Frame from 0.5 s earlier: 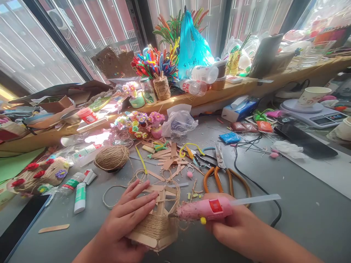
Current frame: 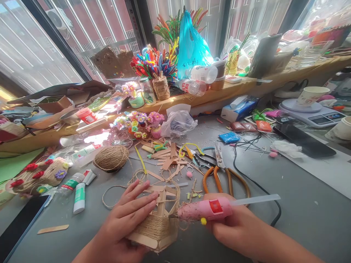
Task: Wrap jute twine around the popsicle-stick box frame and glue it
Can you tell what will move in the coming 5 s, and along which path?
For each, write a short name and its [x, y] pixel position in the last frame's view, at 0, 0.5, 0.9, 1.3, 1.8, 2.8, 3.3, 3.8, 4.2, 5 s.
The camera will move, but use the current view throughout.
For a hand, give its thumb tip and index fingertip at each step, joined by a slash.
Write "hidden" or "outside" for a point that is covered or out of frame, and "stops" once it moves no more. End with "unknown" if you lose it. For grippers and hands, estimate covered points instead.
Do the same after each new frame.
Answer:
popsicle-stick box frame with jute twine: [156, 219] [156, 219] [158, 218] [160, 213] [159, 215] [160, 216] [160, 216] [162, 217] [164, 217] [164, 213]
pink hot glue gun: [214, 209] [213, 209] [226, 195] [268, 165] [269, 167] [272, 173] stops
left hand: [150, 233]/[157, 202] [149, 232]/[157, 202] [151, 231]/[158, 200] [154, 225]/[170, 201] [154, 226]/[169, 203] [160, 236]/[162, 199] [164, 245]/[157, 211] [165, 251]/[168, 207] [169, 258]/[174, 212] [170, 244]/[151, 181]
right hand: [206, 226]/[177, 216] [209, 227]/[177, 214] [217, 215]/[195, 199] [252, 168]/[257, 175] unknown

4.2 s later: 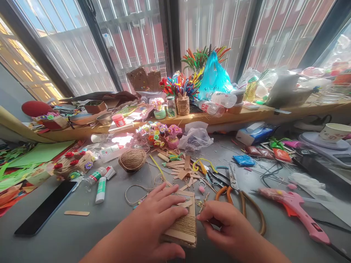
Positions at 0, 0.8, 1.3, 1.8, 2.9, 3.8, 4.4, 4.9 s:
left hand: [183, 259]/[190, 218] [184, 248]/[172, 184] outside/[163, 195] [177, 256]/[171, 208] [167, 240]/[166, 208] [172, 244]/[175, 213] [190, 254]/[193, 187] outside/[163, 191]
right hand: [203, 224]/[201, 230] [204, 216]/[195, 221] [204, 226]/[197, 225] outside/[198, 224] [195, 262]/[193, 222] [195, 261]/[190, 226] [199, 223]/[188, 218] [204, 217]/[197, 222]

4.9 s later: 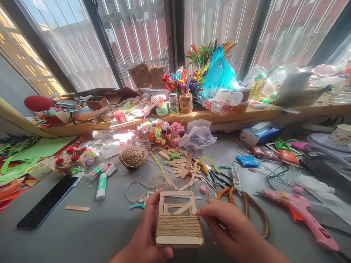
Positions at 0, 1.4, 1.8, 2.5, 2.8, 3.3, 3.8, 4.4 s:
popsicle-stick box frame with jute twine: [179, 221] [181, 225] [179, 228] [172, 223] [176, 222] [168, 224] [178, 224] [175, 222]
left hand: outside/[163, 191] [187, 256]/[193, 195] outside/[165, 192] [166, 249]/[168, 196] [172, 250]/[191, 210] [163, 255]/[179, 197] [170, 259]/[161, 190] [163, 251]/[159, 192]
right hand: [206, 219]/[198, 223] outside/[194, 232] [202, 221]/[194, 227] outside/[191, 227] [189, 259]/[190, 232] [190, 227]/[182, 229] [211, 219]/[194, 219] [195, 252]/[188, 220]

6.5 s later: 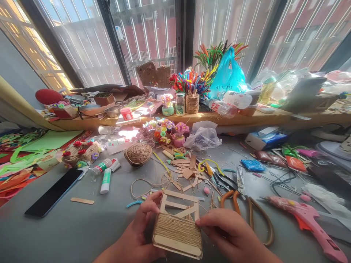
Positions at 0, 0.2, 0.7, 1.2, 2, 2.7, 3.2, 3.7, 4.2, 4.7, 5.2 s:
popsicle-stick box frame with jute twine: [178, 226] [178, 226] [176, 225] [181, 221] [181, 219] [179, 221] [186, 214] [180, 219] [188, 223] [187, 225] [185, 222]
left hand: [162, 258]/[159, 213] [161, 259]/[158, 215] outside/[175, 211] [184, 259]/[188, 198] [169, 253]/[166, 187] [172, 237]/[175, 204] [186, 240]/[176, 180] [171, 247]/[161, 191] [197, 258]/[191, 192] [197, 262]/[192, 193] [168, 252]/[162, 188]
right hand: [204, 226]/[195, 230] [199, 254]/[195, 227] outside/[191, 227] [196, 256]/[188, 219] [205, 231]/[198, 222] outside/[194, 224] [211, 217]/[201, 212] [206, 247]/[201, 217] [207, 258]/[200, 221] [205, 225]/[198, 228] [208, 216]/[200, 220]

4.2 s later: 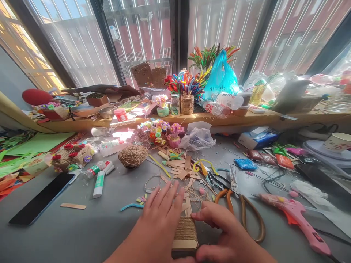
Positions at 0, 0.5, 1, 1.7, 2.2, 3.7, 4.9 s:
left hand: [192, 260]/[185, 193] outside/[187, 194] [162, 255]/[156, 191] [166, 259]/[169, 217] [183, 251]/[191, 196] outside/[188, 211] [165, 194]/[165, 194]
right hand: [200, 260]/[194, 222] [199, 226]/[192, 230] [202, 216]/[195, 221] outside/[192, 223] outside/[188, 225] [196, 262]/[192, 223] [203, 256]/[199, 222]

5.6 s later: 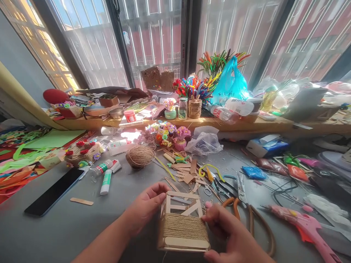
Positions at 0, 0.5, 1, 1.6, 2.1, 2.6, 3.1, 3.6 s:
popsicle-stick box frame with jute twine: [184, 224] [185, 225] [189, 223] [179, 223] [179, 224] [185, 230] [186, 226] [176, 229]
left hand: [170, 193]/[169, 193] [191, 260]/[196, 195] outside/[170, 181] [170, 257]/[167, 191] [167, 254]/[166, 191] [187, 260]/[197, 194] [182, 260]/[173, 191] outside/[163, 186]
right hand: [204, 260]/[202, 226] outside/[191, 226] [213, 220]/[207, 218] [206, 222]/[199, 226] outside/[200, 231] [193, 260]/[197, 233] [210, 223]/[200, 222] [206, 224]/[195, 226]

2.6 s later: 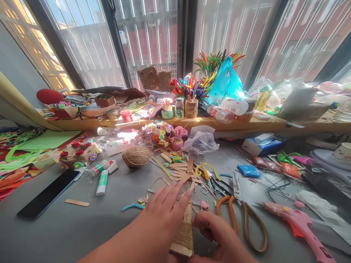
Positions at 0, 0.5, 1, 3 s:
popsicle-stick box frame with jute twine: [181, 229] [182, 225] [171, 228] [176, 224]
left hand: [183, 259]/[193, 193] [177, 258]/[169, 190] [164, 262]/[159, 186] unknown
right hand: [188, 259]/[192, 232] [205, 221]/[195, 220] [201, 222]/[190, 225] [203, 223]/[192, 224]

